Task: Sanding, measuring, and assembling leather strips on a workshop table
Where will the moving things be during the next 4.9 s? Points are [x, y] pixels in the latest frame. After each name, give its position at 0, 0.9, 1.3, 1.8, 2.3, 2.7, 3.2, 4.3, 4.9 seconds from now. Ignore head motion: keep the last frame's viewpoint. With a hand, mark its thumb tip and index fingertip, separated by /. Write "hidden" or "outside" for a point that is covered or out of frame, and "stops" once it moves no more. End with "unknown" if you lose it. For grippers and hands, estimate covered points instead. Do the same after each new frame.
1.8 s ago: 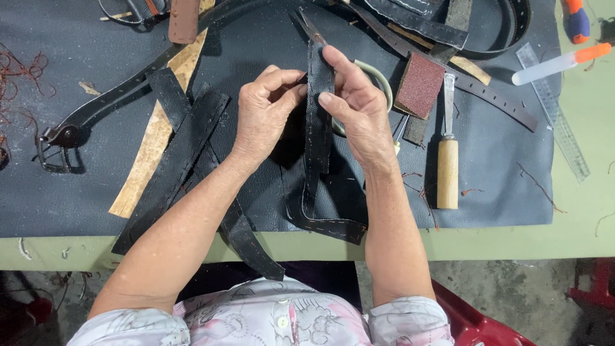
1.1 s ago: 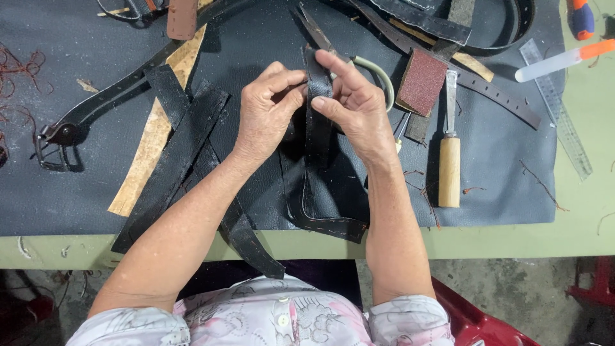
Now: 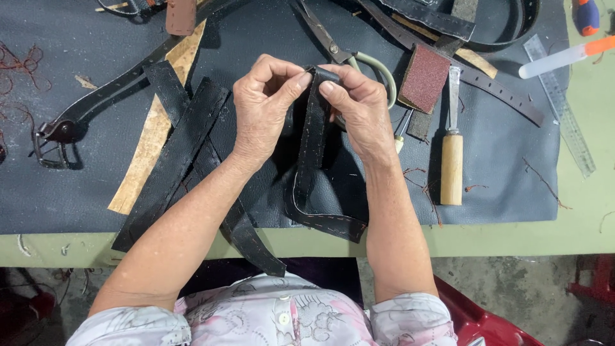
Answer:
short black leather strip: [316, 108] [325, 100] [317, 96] [314, 94] [332, 105] [326, 87] [314, 98] [312, 109] [318, 107]
left hand: [308, 75]/[304, 78] [325, 92]/[320, 76] [315, 81]/[308, 76] [311, 78]/[303, 69] [292, 66]/[291, 58] [290, 57]/[289, 36] [308, 71]/[305, 76] [301, 74]/[299, 77] [303, 82]/[302, 85]
right hand: [322, 85]/[317, 73] [345, 68]/[347, 76] [328, 77]/[338, 90] [319, 83]/[329, 50] [342, 71]/[348, 59] [330, 78]/[337, 74] [326, 82]/[324, 72] [317, 86]/[327, 97] [328, 78]/[340, 94]

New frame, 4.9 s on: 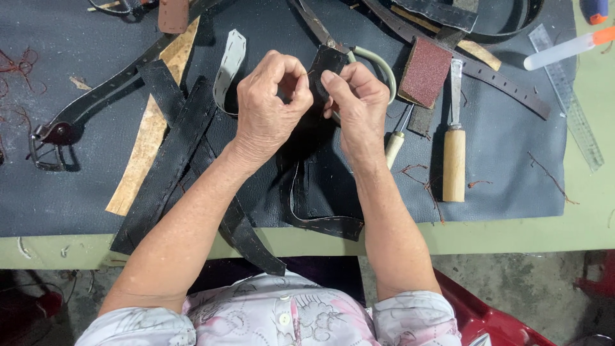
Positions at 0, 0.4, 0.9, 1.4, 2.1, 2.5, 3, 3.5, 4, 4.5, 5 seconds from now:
short black leather strip: [315, 104] [315, 104] [313, 106] [322, 94] [320, 92] [321, 90] [324, 95] [316, 99] [293, 80] [255, 73] [249, 102]
left hand: [299, 78]/[298, 81] [313, 71]/[306, 71] [299, 80]/[297, 82] [307, 70]/[308, 70] [320, 85]/[322, 79] [320, 84]/[316, 88] [330, 100]/[330, 78] [325, 77]/[320, 83] [297, 61]/[293, 70] [220, 21]/[234, 27] [221, 20]/[238, 19]
right hand: [325, 74]/[337, 90] [327, 73]/[336, 87] [320, 78]/[332, 95] [337, 65]/[347, 83] [329, 64]/[324, 63] [341, 65]/[341, 66] [361, 56]/[362, 59] [345, 62]/[355, 52] [403, 48]/[413, 37] [273, 117]/[272, 118] [263, 125]/[277, 128]

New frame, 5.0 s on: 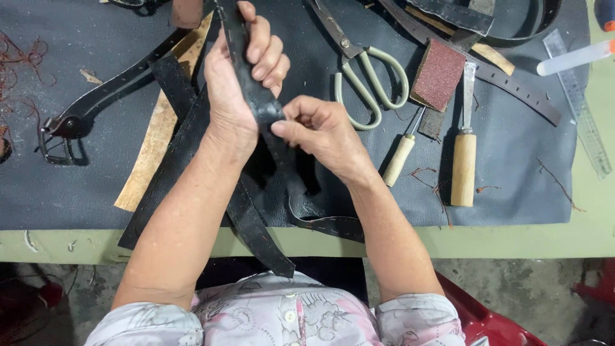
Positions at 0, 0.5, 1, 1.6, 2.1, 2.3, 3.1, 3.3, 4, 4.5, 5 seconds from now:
short black leather strip: [261, 101] [322, 68] [332, 70] [337, 75] [331, 81] [326, 84] [323, 84] [319, 84] [331, 85] [346, 94] [332, 87]
left hand: [236, 17]/[253, 16] [308, 53]/[308, 51] [318, 68]/[320, 65] [325, 79]/[329, 80] [325, 82]/[325, 84] [321, 80]/[323, 82] [320, 69]/[320, 71] [318, 68]/[320, 68] [317, 61]/[308, 64] [330, 75]/[326, 74] [318, 73]/[319, 72]
right hand: [275, 124]/[288, 128] [322, 83]/[333, 91] [334, 68]/[343, 59] [346, 78]/[345, 82] [339, 87]/[340, 89] [336, 89]/[336, 90] [334, 75]/[334, 81] [331, 79]/[330, 81] [343, 77]/[343, 83] [348, 78]/[346, 79] [335, 77]/[335, 83]

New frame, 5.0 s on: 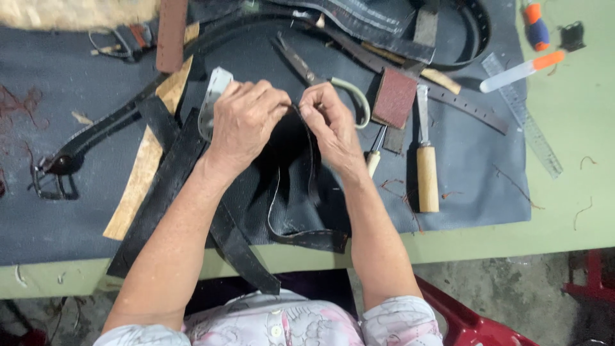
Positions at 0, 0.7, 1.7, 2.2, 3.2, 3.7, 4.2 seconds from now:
short black leather strip: [301, 113] [294, 115] [310, 111] [292, 107] [317, 81] [324, 118] [298, 139]
left hand: [288, 102]/[289, 101] [288, 104]/[288, 104] [297, 93]/[298, 98] [280, 88]/[275, 97] [323, 85]/[326, 96] [336, 136]/[330, 133] [306, 155]/[311, 145]
right hand: [302, 104]/[303, 109] [292, 126]/[304, 135] [326, 88]/[310, 92] [292, 113]/[295, 117] [340, 97]/[336, 107] [346, 82]/[347, 95] [429, 74]/[422, 83]

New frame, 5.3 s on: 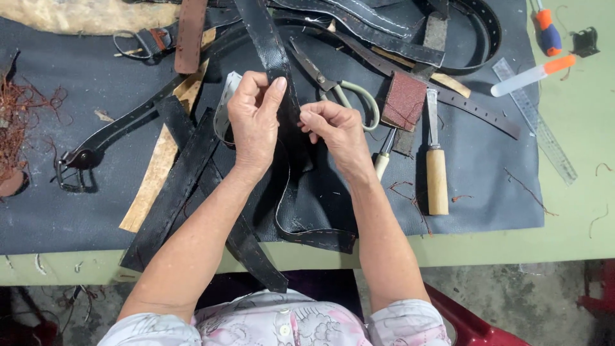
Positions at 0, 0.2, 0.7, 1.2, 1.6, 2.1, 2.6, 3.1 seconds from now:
short black leather strip: [281, 82] [289, 91] [298, 84] [308, 86] [290, 83] [302, 87] [295, 93] [293, 96]
left hand: [282, 79]/[279, 92] [298, 88]/[288, 85] [304, 107]/[296, 71] [306, 111]/[305, 73] [297, 99]/[281, 69] [303, 110]/[300, 84] [297, 94]/[291, 106] [290, 90]/[281, 110]
right hand: [304, 113]/[299, 112] [309, 109]/[308, 108] [313, 101]/[313, 102] [321, 103]/[321, 108] [321, 95]/[320, 95] [325, 104]/[323, 102] [309, 115]/[308, 113] [300, 118]/[301, 119]

